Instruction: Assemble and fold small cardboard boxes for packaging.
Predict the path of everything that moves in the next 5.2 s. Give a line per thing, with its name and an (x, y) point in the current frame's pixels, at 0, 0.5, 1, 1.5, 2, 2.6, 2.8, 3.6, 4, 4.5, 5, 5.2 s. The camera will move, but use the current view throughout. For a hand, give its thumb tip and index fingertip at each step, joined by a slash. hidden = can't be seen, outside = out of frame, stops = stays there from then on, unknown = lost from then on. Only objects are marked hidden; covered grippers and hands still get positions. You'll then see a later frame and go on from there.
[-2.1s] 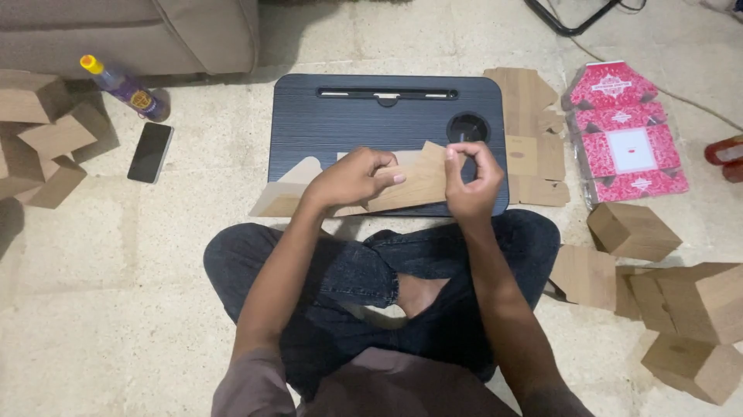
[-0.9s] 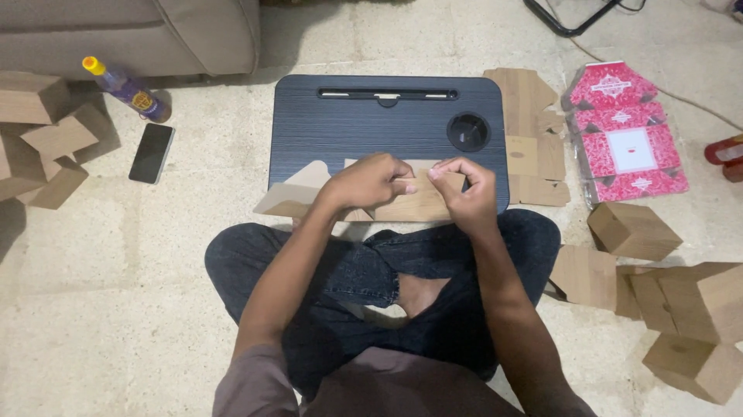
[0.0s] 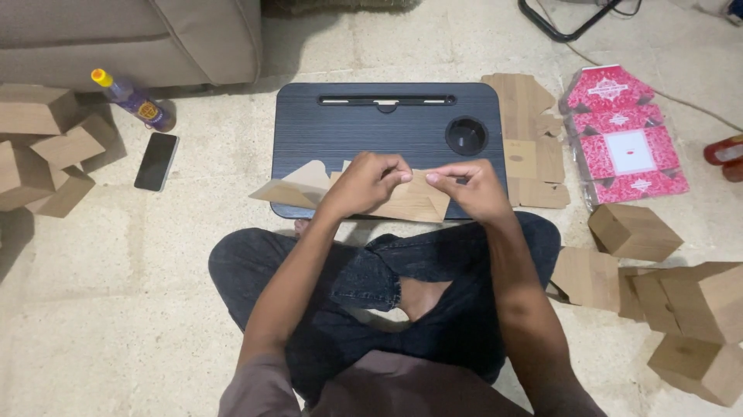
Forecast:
wood-grain cardboard box: (391, 197) (390, 192) (394, 192) (371, 149) (366, 140) (410, 142) (404, 150) (408, 193) (408, 199) (397, 197) (396, 193) (377, 147)
left hand: (411, 176)/(409, 181) (396, 172)/(391, 183) (399, 177)/(395, 183) (350, 208)/(350, 203) (332, 190)/(330, 153) (381, 186)/(370, 179) (358, 167)/(354, 169) (384, 184)/(390, 189) (385, 188)/(392, 195) (382, 177)/(393, 187) (372, 172)/(376, 167) (373, 173)/(373, 168)
right hand: (428, 178)/(424, 171) (428, 175)/(424, 170) (415, 185)/(417, 187) (407, 193)/(408, 193) (451, 160)/(454, 145) (430, 176)/(427, 170) (435, 160)/(451, 145) (421, 171)/(423, 165) (410, 174)/(410, 172) (396, 192)/(392, 192) (406, 196)/(402, 184) (391, 213)/(388, 179)

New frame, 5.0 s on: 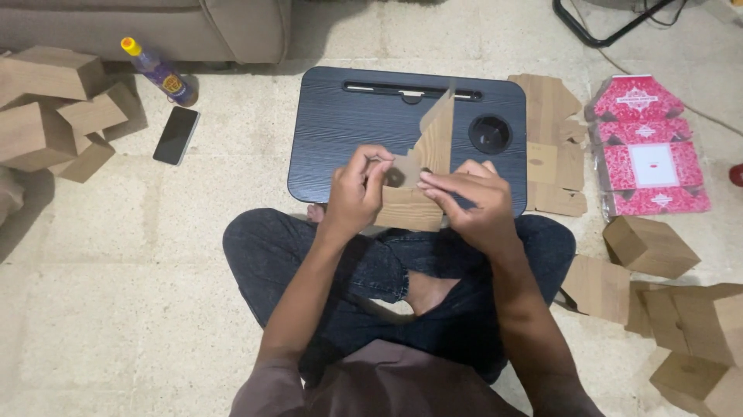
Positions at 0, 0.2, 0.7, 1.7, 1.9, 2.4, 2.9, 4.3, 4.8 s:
wood-grain cardboard box: (414, 185) (399, 137) (417, 155) (408, 184) (404, 182) (407, 203) (408, 207) (409, 221) (413, 218)
left hand: (392, 162)/(396, 157) (393, 163)/(393, 158) (363, 225)/(363, 213) (400, 173)/(394, 175) (385, 166)/(375, 173) (396, 176)/(377, 186) (408, 181)/(393, 183) (406, 194)/(397, 206) (412, 195)/(408, 204)
right hand: (424, 189)/(422, 176) (407, 205)/(408, 171) (416, 200)/(445, 159) (421, 173)/(420, 179) (427, 179)/(431, 188) (432, 192)/(437, 210) (431, 189)/(435, 210) (426, 201)/(438, 227) (425, 197)/(441, 226)

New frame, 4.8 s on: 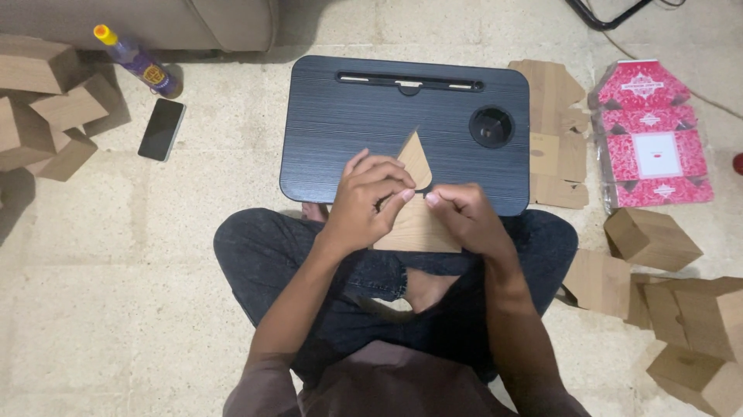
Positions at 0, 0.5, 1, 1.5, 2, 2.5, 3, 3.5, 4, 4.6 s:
wood-grain cardboard box: (414, 214) (417, 211) (430, 126) (410, 154) (422, 315) (427, 339) (409, 318) (420, 314) (413, 328) (420, 202)
left hand: (414, 192)/(410, 201) (417, 208)/(417, 202) (409, 147)/(363, 111) (382, 103)/(386, 99) (390, 233)/(393, 236) (388, 245)/(405, 236) (408, 251)/(414, 248) (414, 248)/(420, 246) (386, 245)/(416, 206) (390, 167)/(404, 156)
right hand: (428, 193)/(444, 222) (428, 192)/(441, 218) (398, 171)/(404, 172) (461, 119)/(509, 67) (448, 239)/(446, 232) (452, 248)/(447, 235) (454, 252)/(446, 254) (420, 246)/(429, 256) (462, 248)/(432, 208) (444, 160)/(447, 157)

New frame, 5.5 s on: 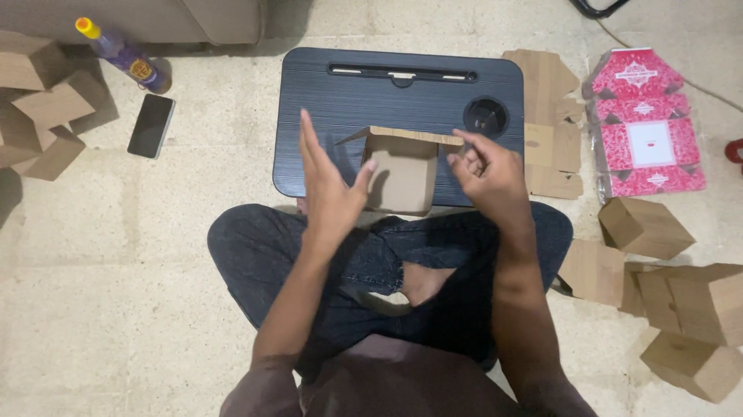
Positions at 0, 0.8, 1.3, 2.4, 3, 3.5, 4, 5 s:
wood-grain cardboard box: (403, 166) (417, 160) (399, 172) (390, 166) (388, 162) (392, 163) (397, 163) (400, 163)
left hand: (374, 168)/(301, 108) (444, 191)/(438, 185) (366, 169)/(358, 160) (345, 167)/(345, 156) (349, 163)/(349, 155) (362, 165)/(339, 141) (358, 174)/(351, 138) (351, 178)/(349, 141)
right hand: (453, 163)/(452, 137) (461, 165)/(461, 171) (445, 166)/(432, 127) (423, 166)/(416, 144) (422, 169)/(417, 141) (423, 159)/(416, 128) (423, 155)/(423, 123) (434, 155)/(427, 123)

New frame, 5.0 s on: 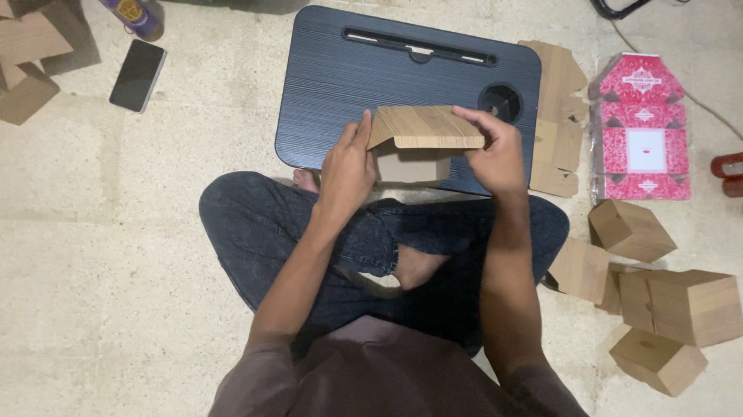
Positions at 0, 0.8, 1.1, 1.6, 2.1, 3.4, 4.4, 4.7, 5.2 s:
wood-grain cardboard box: (418, 142) (418, 144) (419, 145) (422, 145) (422, 148) (436, 128) (409, 141) stops
left hand: (364, 153)/(367, 115) (365, 156)/(368, 116) (367, 158)/(370, 116) (370, 159)/(373, 115) (376, 159)/(377, 118) (434, 196)/(430, 179) (420, 189)/(431, 180) (421, 189)/(434, 186) (416, 189)/(434, 186)
right hand: (454, 138)/(453, 104) (455, 142)/(456, 105) (463, 144)/(458, 108) (467, 147)/(449, 113) (454, 149)/(445, 122) (484, 125)/(471, 120) (451, 153)/(448, 115) (437, 153)/(445, 113) (435, 158)/(441, 118)

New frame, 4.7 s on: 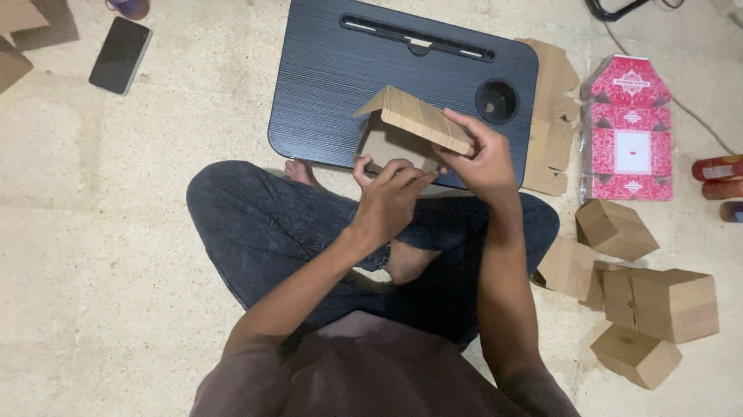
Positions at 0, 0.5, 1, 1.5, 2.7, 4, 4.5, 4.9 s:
left hand: (420, 181)/(434, 178) (415, 181)/(432, 179) (414, 179)/(433, 177) (419, 179)/(435, 178) (380, 143)/(378, 130) (363, 137)/(363, 126) (392, 150)/(422, 109) (385, 142)/(415, 137)
right hand: (438, 146)/(446, 106) (436, 150)/(443, 111) (445, 150)/(445, 114) (442, 155)/(444, 113) (446, 154)/(456, 100) (443, 156)/(460, 106) (432, 173)/(462, 101) (448, 162)/(456, 117)

